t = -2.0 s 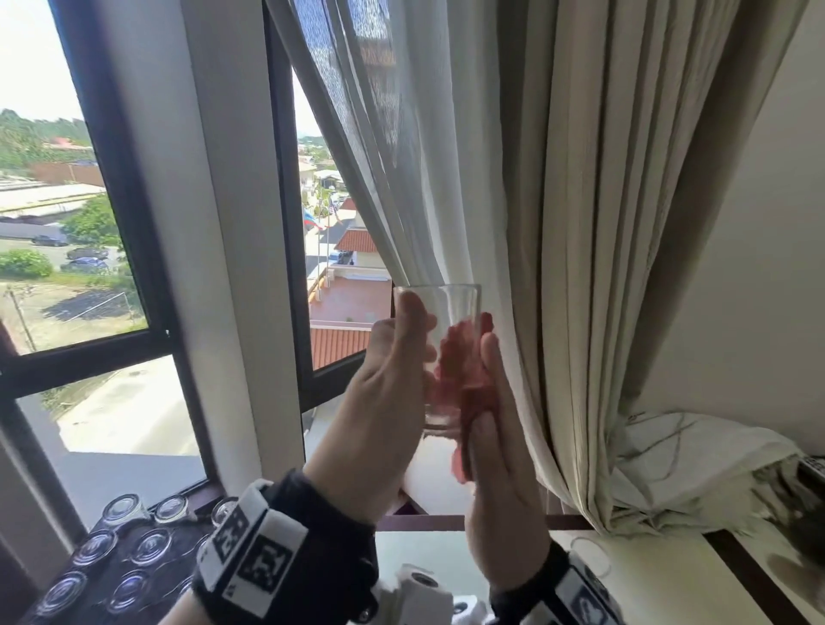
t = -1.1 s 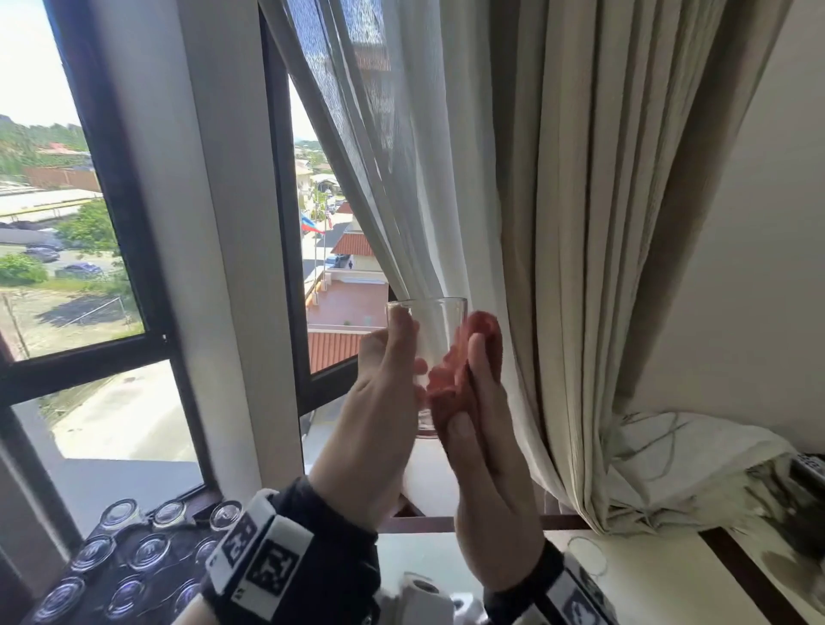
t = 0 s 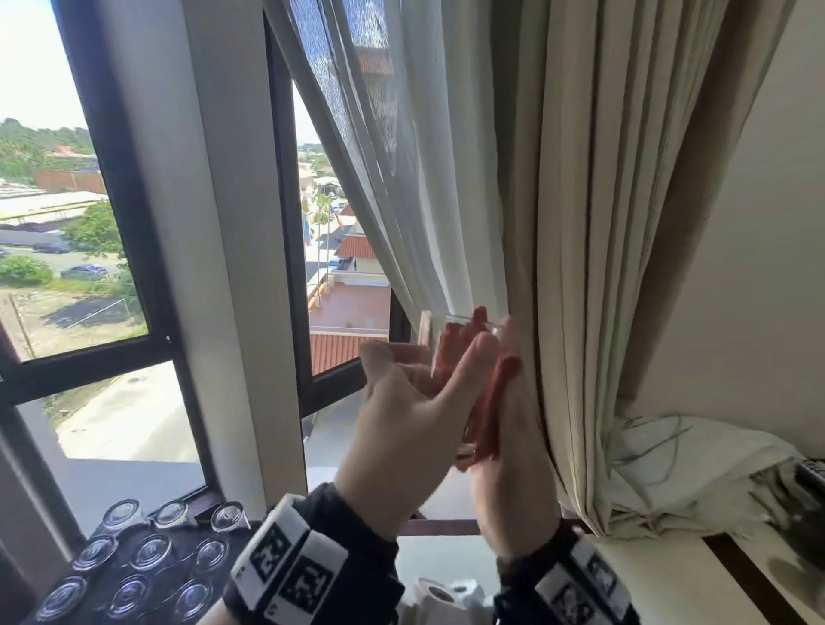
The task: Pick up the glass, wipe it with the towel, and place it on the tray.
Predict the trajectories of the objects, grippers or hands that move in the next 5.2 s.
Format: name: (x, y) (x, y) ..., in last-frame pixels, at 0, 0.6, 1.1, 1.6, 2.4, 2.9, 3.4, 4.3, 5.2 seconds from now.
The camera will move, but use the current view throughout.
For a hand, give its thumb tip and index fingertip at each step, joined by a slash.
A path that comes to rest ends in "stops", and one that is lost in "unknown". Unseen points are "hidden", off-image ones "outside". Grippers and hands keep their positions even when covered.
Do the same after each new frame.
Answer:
clear drinking glass: (462, 384) (450, 398) (444, 392) (452, 401) (418, 356) (436, 387) (446, 368) (460, 380) (430, 312)
red towel: (482, 380) (485, 339) (482, 338) (491, 338) (419, 449) (495, 331) (506, 357) (489, 360) (474, 347)
left hand: (497, 357)/(439, 357) (434, 338)/(462, 349) (421, 326)/(460, 348) (438, 344)/(469, 357) (458, 324)/(431, 308) (461, 431)/(423, 357) (461, 410)/(422, 346) (467, 416)/(416, 353) (431, 300)/(455, 327)
right hand: (508, 375)/(493, 323) (494, 355)/(508, 292) (492, 360)/(502, 296) (498, 357)/(522, 287) (443, 445)/(440, 392) (503, 355)/(496, 315) (508, 368)/(510, 307) (545, 333)/(495, 303) (461, 373)/(469, 348)

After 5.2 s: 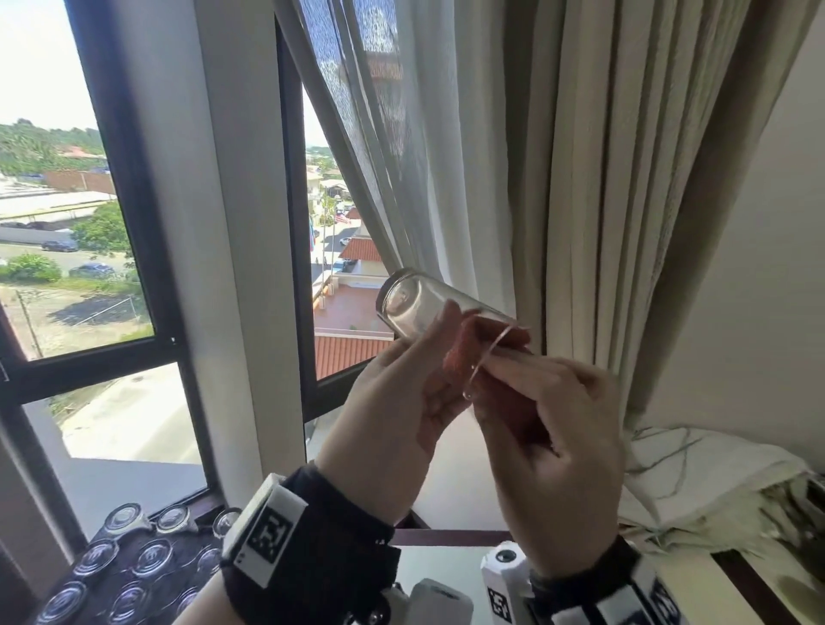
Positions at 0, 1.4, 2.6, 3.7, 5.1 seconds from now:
clear drinking glass: (441, 325) (463, 362) (479, 366) (473, 385) (399, 397)
red towel: (487, 363) (453, 376) (487, 390) (485, 402) (402, 417)
left hand: (443, 314)/(466, 340) (467, 371)/(471, 375) (469, 375)/(485, 396) (460, 377)/(480, 377) (382, 399)/(407, 404)
right hand: (473, 389)/(483, 365) (454, 436)/(434, 387) (434, 451)/(465, 355) (512, 395)/(461, 375) (349, 477)/(367, 383)

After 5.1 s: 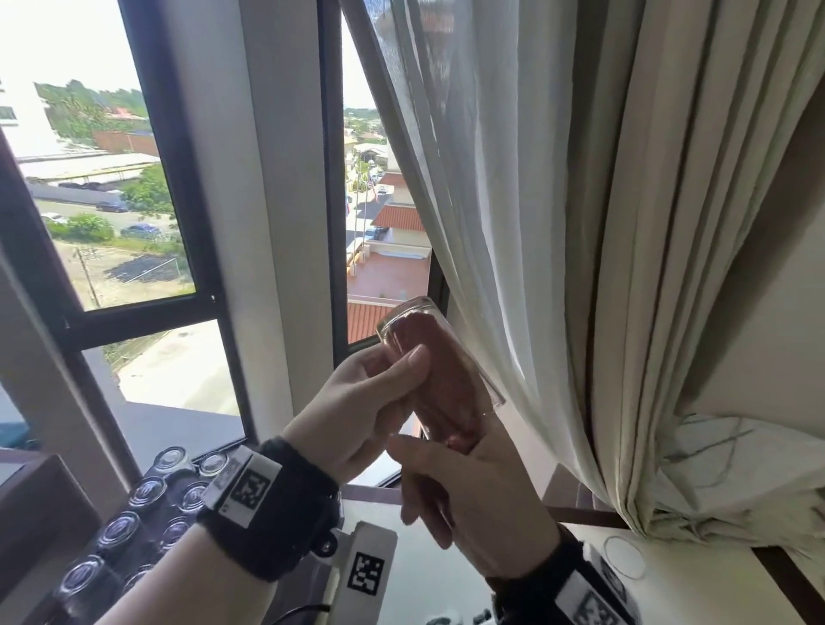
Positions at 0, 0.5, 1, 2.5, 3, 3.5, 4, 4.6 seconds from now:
clear drinking glass: (441, 363) (408, 370) (392, 386) (306, 517) (263, 508) stops
clear drinking glass: hidden hidden hidden outside outside outside outside (655, 583)
red towel: (445, 384) (407, 389) (379, 402) outside outside outside outside outside
left hand: (423, 364)/(450, 371) (393, 364)/(417, 369) (371, 385)/(392, 386) (318, 532)/(290, 513) (322, 527)/(281, 504) outside/(565, 614) outside (661, 532)/(634, 527)
right hand: (386, 442)/(408, 346) (362, 454)/(370, 369) (353, 449)/(357, 380) outside outside outside outside outside/(750, 607)

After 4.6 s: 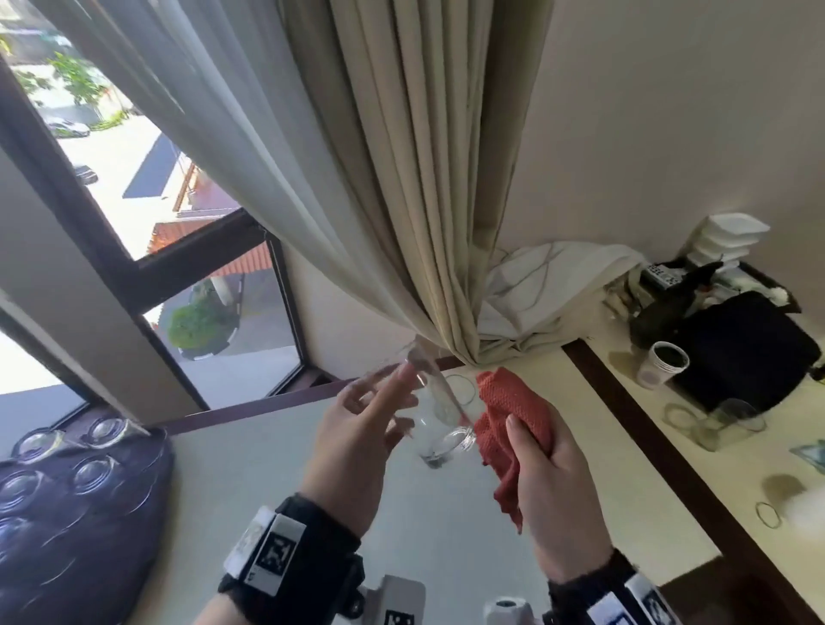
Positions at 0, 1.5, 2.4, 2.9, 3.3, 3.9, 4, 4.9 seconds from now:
clear drinking glass: (431, 415) outside outside outside outside (3, 255) (38, 274) outside
red towel: (507, 432) outside outside outside outside outside outside outside
left hand: (411, 369)/(413, 370) outside outside/(1, 197) outside outside outside/(31, 210) outside/(21, 202) outside/(14, 193)
right hand: (517, 416)/(508, 404) outside outside outside outside outside outside outside

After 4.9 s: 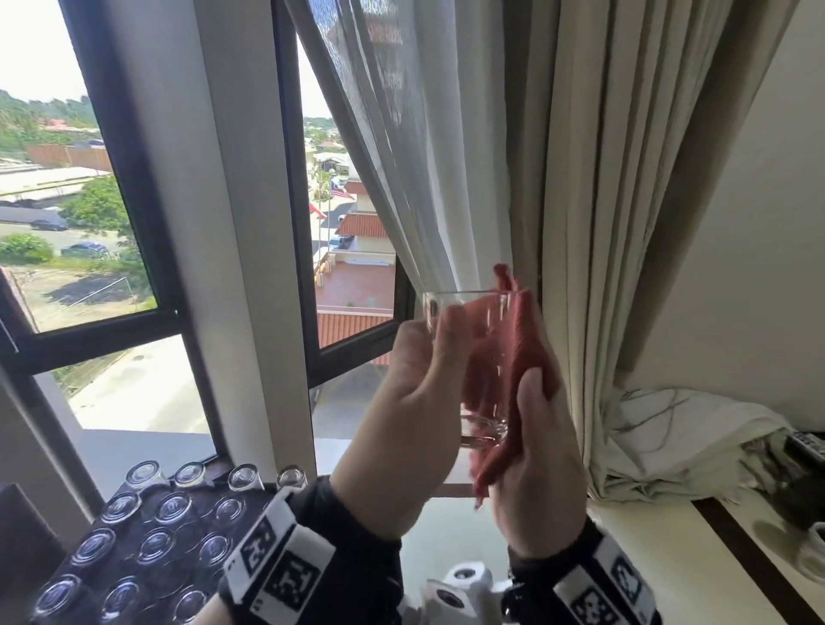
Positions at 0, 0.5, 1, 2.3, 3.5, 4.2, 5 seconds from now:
clear drinking glass: (467, 367) (471, 379) (475, 380) (433, 331) (454, 355) (421, 326) (462, 361)
red towel: (512, 370) (517, 368) (521, 364) (462, 369) (492, 319) (455, 372) (501, 323)
left hand: (451, 321)/(477, 342) (500, 349)/(465, 344) (465, 325)/(493, 353) (410, 273)/(442, 307) (459, 306)/(461, 324) (392, 264)/(432, 301) (458, 299)/(469, 331)
right hand: (533, 376)/(499, 332) (513, 384)/(500, 331) (533, 364)/(512, 318) (454, 380)/(429, 351) (514, 316)/(500, 270) (444, 396)/(423, 381) (510, 336)/(510, 282)

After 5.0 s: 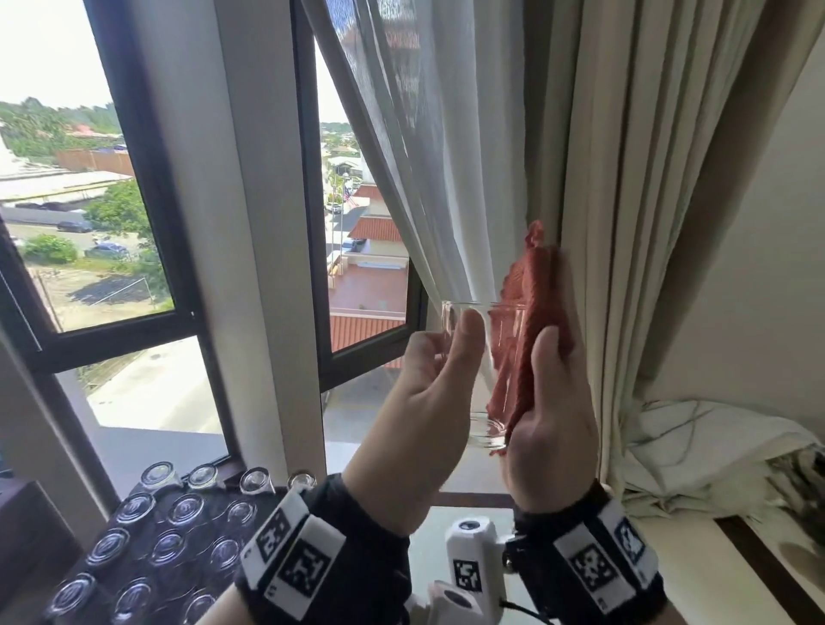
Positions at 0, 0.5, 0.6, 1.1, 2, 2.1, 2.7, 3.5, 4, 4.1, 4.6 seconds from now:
clear drinking glass: (481, 374) (461, 365) (441, 337) (428, 316) (470, 359) (460, 365) (425, 313) (456, 351) (461, 356) (454, 355) (485, 374)
red towel: (522, 335) (490, 345) (447, 360) (445, 384) (510, 333) (477, 324) (447, 385) (491, 353) (492, 353) (489, 344) (516, 329)
left hand: (479, 310)/(487, 342) (449, 301)/(479, 335) (428, 292)/(454, 319) (400, 261)/(455, 297) (460, 305)/(479, 327) (466, 306)/(477, 325) (437, 265)/(435, 294) (437, 300)/(461, 332) (430, 297)/(461, 330) (432, 290)/(459, 325) (502, 350)/(477, 354)
right hand: (532, 348)/(532, 293) (498, 355)/(490, 305) (460, 400)/(446, 331) (453, 418)/(450, 342) (508, 341)/(511, 284) (484, 357)/(486, 276) (460, 413)/(457, 336) (498, 353)/(470, 319) (498, 359)/(462, 331) (491, 350)/(457, 330) (535, 332)/(499, 313)

